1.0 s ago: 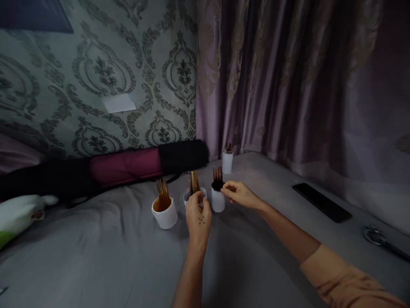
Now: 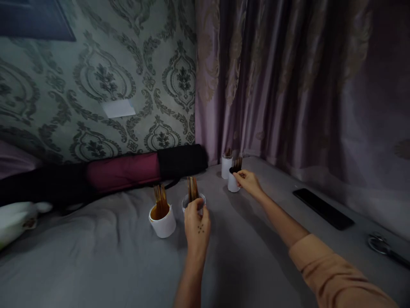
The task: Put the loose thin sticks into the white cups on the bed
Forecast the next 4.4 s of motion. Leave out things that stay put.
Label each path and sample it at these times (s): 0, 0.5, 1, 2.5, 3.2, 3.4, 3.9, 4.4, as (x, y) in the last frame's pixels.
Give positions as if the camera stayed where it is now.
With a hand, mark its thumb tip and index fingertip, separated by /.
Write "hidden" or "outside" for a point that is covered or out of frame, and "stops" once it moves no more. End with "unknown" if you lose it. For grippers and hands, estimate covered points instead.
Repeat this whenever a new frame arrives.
left hand: (204, 207)/(204, 200) (204, 207)/(204, 200) (204, 207)/(204, 201) (189, 202)/(191, 198) (187, 206)/(189, 201) (189, 207)/(191, 202) (197, 214)/(200, 208) (195, 212)/(199, 210)
right hand: (234, 173)/(235, 177) (234, 169)/(235, 171) (232, 168)/(232, 170) (223, 175)/(222, 174) (206, 200)/(205, 195) (202, 203)/(201, 197) (199, 209)/(196, 205) (199, 211)/(197, 209)

